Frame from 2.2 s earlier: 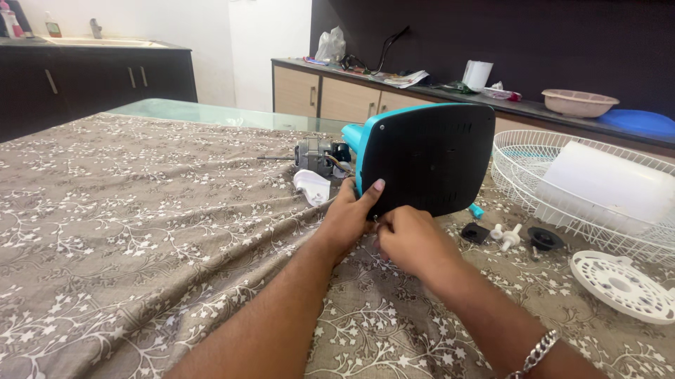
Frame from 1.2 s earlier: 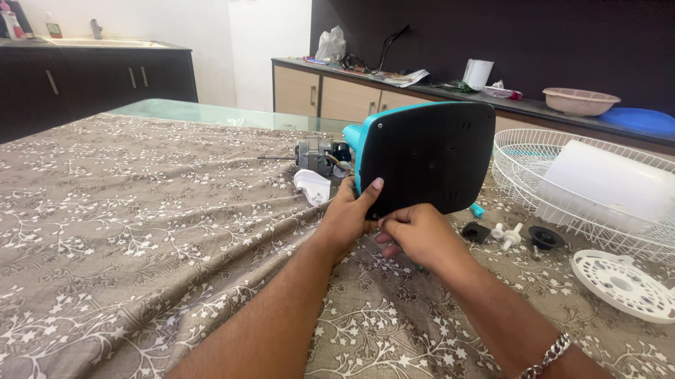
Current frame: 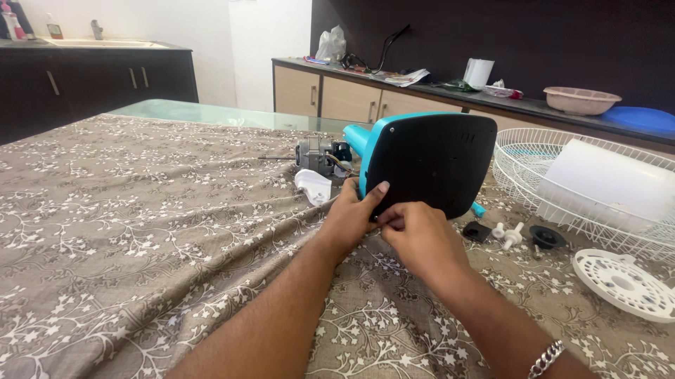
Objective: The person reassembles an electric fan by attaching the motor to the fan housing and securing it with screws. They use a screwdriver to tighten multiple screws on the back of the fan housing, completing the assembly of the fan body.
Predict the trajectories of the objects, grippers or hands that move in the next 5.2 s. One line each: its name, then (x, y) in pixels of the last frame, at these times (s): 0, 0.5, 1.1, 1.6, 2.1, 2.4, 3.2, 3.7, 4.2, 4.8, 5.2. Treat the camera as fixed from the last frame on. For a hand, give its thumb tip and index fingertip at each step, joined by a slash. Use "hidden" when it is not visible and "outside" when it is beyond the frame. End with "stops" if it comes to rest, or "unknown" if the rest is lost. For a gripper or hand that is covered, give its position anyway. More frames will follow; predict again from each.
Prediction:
green-handled screwdriver: hidden (391, 227) (390, 209) (396, 206) (387, 209) (384, 208) (384, 211) (380, 210) (486, 226) (518, 265) (517, 229)
small silver screw: (376, 219) (374, 220) hidden hidden hidden hidden hidden hidden hidden (492, 284) hidden
left hand: (383, 183)/(373, 185) (379, 182)/(371, 185) (371, 177)/(374, 184) (355, 165)/(383, 186) (346, 163)/(382, 181) (347, 163)/(380, 182) (344, 165)/(378, 183) (339, 162)/(377, 185) (373, 175)/(373, 181) (373, 181)/(367, 179) (367, 173)/(367, 182)
right hand: (384, 229)/(381, 218) (386, 231)/(389, 213) (377, 211)/(374, 231) (373, 215)/(369, 224) (370, 210)/(382, 231) (374, 219)/(381, 213) (372, 216)/(381, 219) (375, 230)/(376, 213) (469, 245)/(467, 242) (496, 285)/(497, 282) (501, 236)/(499, 248)

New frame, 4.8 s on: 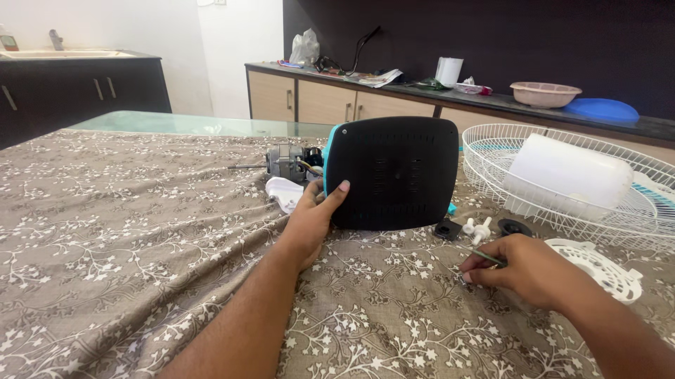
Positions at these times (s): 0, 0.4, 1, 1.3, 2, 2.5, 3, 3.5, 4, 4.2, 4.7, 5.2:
green-handled screwdriver: (488, 258) (486, 223) (384, 169) (368, 171) (368, 159) (367, 158) (367, 157) (372, 142) (364, 163) (359, 168) (364, 158) (357, 151)
small silver screw: (344, 132) (344, 132) (344, 132) (344, 132) (337, 143) (337, 143) (337, 143) hidden hidden hidden (337, 145) (341, 143)
left hand: (344, 184)/(340, 183) (337, 177)/(340, 186) (340, 160)/(312, 132) (344, 151)/(343, 126) (345, 150)/(340, 136) (344, 150)/(339, 136) (343, 151)/(337, 137) (346, 146)/(341, 140) (343, 148)/(341, 141) (345, 147)/(341, 142) (346, 150)/(341, 139) (349, 152)/(343, 134)
right hand: (469, 279)/(470, 276) (470, 231)/(471, 242) (385, 154)/(370, 161) (366, 155)/(346, 166) (362, 160)/(365, 155) (361, 158)/(364, 155) (362, 156)/(365, 156) (351, 149)/(375, 144) (341, 167)/(359, 162) (344, 174)/(344, 144) (358, 165)/(356, 136) (361, 159)/(354, 134)

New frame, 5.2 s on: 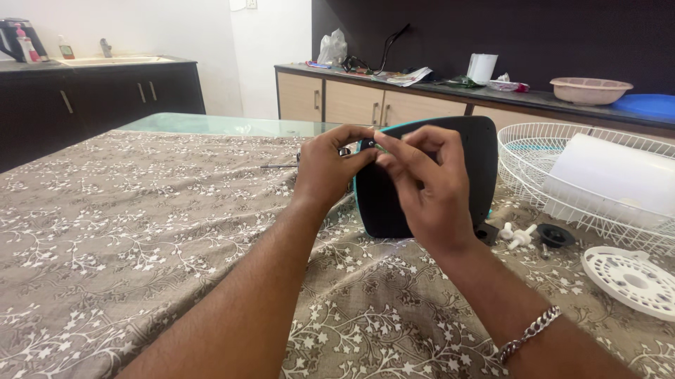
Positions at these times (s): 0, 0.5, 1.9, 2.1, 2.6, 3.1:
green-handled screwdriver: (385, 152) (385, 156) hidden (367, 148) (388, 138) (416, 220)
left hand: (376, 152)/(369, 134) (374, 154)/(369, 136) (359, 147)/(361, 128) (357, 145)/(361, 127) stops
right hand: (388, 160)/(382, 135) (382, 163)/(383, 137) (369, 151)/(358, 131) (370, 163)/(362, 134) (396, 133)/(402, 95) (417, 176)/(405, 166)

